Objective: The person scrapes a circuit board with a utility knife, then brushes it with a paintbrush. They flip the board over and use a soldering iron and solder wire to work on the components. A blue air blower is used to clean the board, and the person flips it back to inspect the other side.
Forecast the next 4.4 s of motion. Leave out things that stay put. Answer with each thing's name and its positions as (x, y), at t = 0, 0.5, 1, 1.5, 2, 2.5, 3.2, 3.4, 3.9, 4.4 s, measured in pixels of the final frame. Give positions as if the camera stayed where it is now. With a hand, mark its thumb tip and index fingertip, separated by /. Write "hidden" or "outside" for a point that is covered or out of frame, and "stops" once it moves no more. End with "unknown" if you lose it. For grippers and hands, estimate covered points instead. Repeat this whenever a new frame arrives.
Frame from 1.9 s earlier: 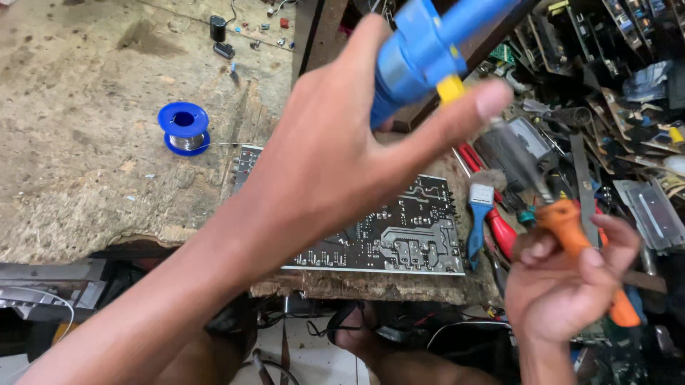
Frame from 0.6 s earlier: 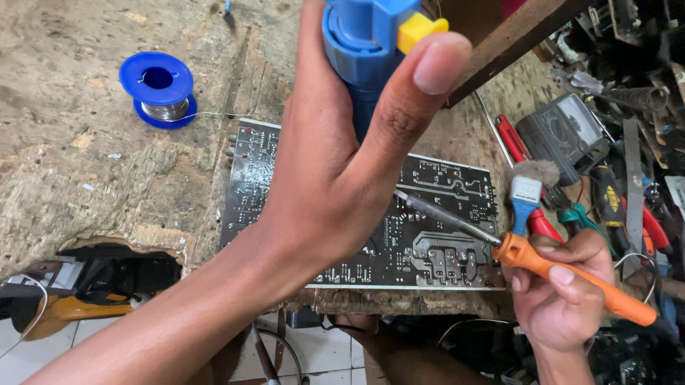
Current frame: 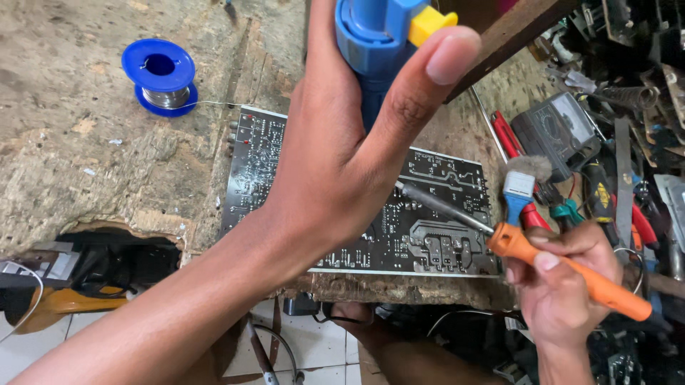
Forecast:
blue desoldering pump: (375, 41) (382, 46) (373, 39) (371, 39) (373, 41) (390, 54) (393, 51) (396, 58) outside (441, 256)
orange-handled soldering iron: (510, 242) (477, 279) (486, 267) (491, 269) (490, 267) (483, 272) (478, 272) (481, 271) (515, 260) outside
left hand: (446, 53)/(401, 5) (462, 68)/(397, 50) (442, 55)/(393, 38) (434, 55)/outside (430, 61)/outside (430, 68)/(414, 27) (432, 69)/(418, 23) (428, 67)/(416, 50) unknown
right hand: (544, 257)/(554, 257) (494, 315)/(498, 299) (511, 297)/(505, 297) (515, 294)/(498, 301) (522, 299)/(525, 284) (503, 310)/(507, 296) (495, 313)/(498, 298) (497, 311)/(505, 300) (545, 298)/(537, 272) outside

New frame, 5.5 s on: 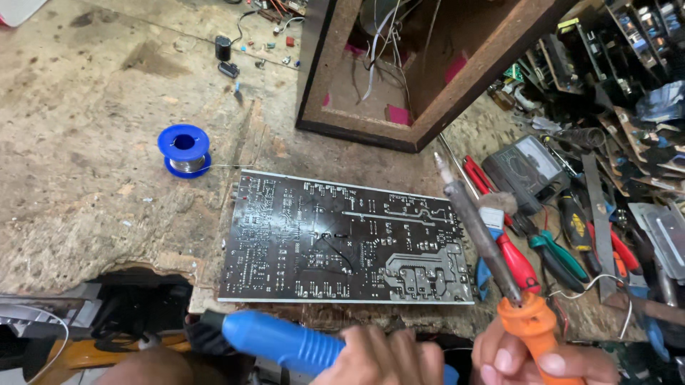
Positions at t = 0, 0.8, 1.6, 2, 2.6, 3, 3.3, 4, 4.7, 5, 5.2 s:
blue desoldering pump: (337, 355) (354, 109) (311, 122) (311, 126) (322, 126) (321, 123) (322, 124) (327, 116) (267, 94) (439, 177) (547, 193)
orange-handled soldering iron: (527, 315) (486, 278) (444, 281) (439, 295) (420, 295) (426, 295) (426, 294) (433, 292) (679, 265) outside outside
left hand: (421, 358)/(410, 370) (402, 114)/(390, 115) (335, 131)/(337, 121) (319, 139)/(344, 95) (337, 141)/(347, 98) (338, 133)/(352, 110) (339, 132)/(353, 110) (348, 123)/(354, 114) (290, 135)/(252, 98) (439, 211)/(425, 183) (523, 215)/(518, 210)
right hand: (563, 370)/(526, 365) (513, 289)/(515, 285) (489, 307)/(488, 300) (479, 325)/(473, 322) (456, 332)/(459, 317) (464, 332)/(463, 318) (465, 330)/(463, 315) (474, 325)/(469, 311) outside outside (675, 253)/(671, 256)

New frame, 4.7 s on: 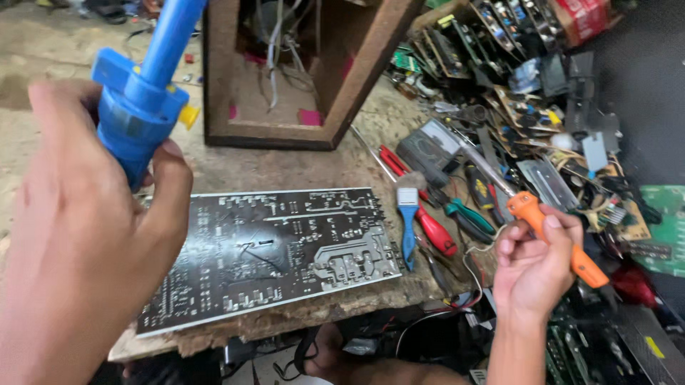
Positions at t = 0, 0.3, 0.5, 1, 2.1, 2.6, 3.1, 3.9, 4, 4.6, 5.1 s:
blue desoldering pump: (137, 115) (340, 169) (435, 168) (461, 117) outside outside outside stops
orange-handled soldering iron: (524, 206) (523, 201) (519, 191) (542, 127) (492, 120) stops
black circuit board: (265, 255) (265, 255) (265, 255) (265, 255) (265, 255) (273, 245) (305, 210) (309, 186) (311, 183) (301, 181) (306, 181)
left hand: (170, 153)/(120, 121) (341, 200)/(326, 177) (417, 190)/(412, 187) (445, 140)/(443, 127) outside unknown
right hand: (550, 221)/(544, 214) (544, 213)/(540, 210) (531, 198)/(530, 202) (552, 123)/(554, 128) (365, 281)/(371, 232) (355, 284)/(352, 283) (390, 201)/(397, 203) (399, 145)/(401, 145) (368, 187)/(369, 191) (307, 226)/(322, 236) (306, 222)/(320, 237)

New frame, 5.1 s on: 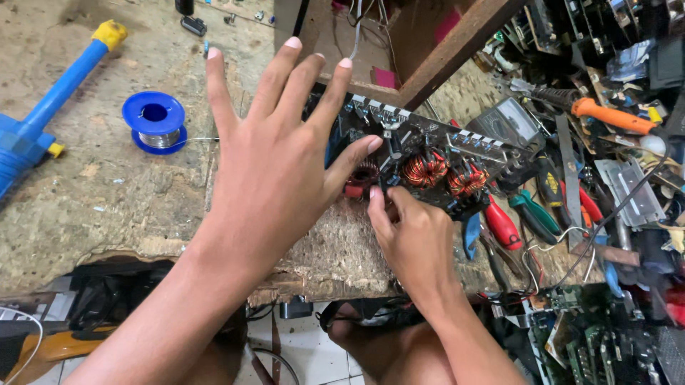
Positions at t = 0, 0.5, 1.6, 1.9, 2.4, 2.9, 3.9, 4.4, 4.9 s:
left hand: (377, 141)/(345, 64) (381, 144)/(344, 66) (361, 151)/(358, 77) (359, 151)/(353, 79) (362, 150)/(358, 77) (360, 159)/(356, 90) (363, 162)/(353, 95) (366, 127)/(350, 79) (363, 123)/(348, 83)
right hand: (376, 195)/(387, 213) (374, 193)/(389, 215) (388, 196)/(400, 220) (386, 199)/(398, 219) (389, 188)/(370, 219) (381, 193)/(373, 223) (384, 199)/(385, 236) (385, 189)/(389, 216) (389, 196)/(404, 190)

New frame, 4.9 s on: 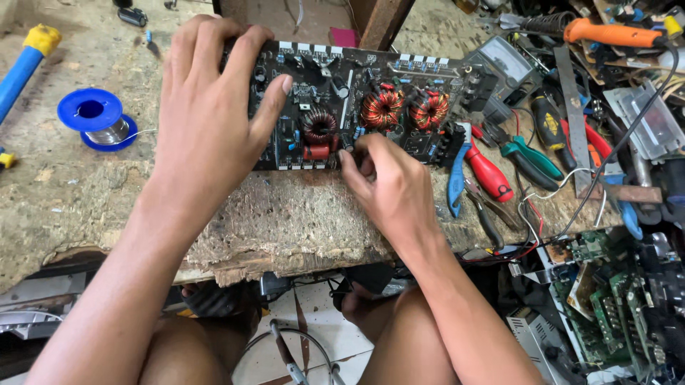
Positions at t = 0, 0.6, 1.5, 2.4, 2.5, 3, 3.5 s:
left hand: (287, 80)/(261, 38) (307, 95)/(265, 47) (312, 96)/(269, 45) (312, 95)/(270, 46) (313, 96)/(268, 52) (315, 101)/(271, 47) (327, 101)/(274, 50)

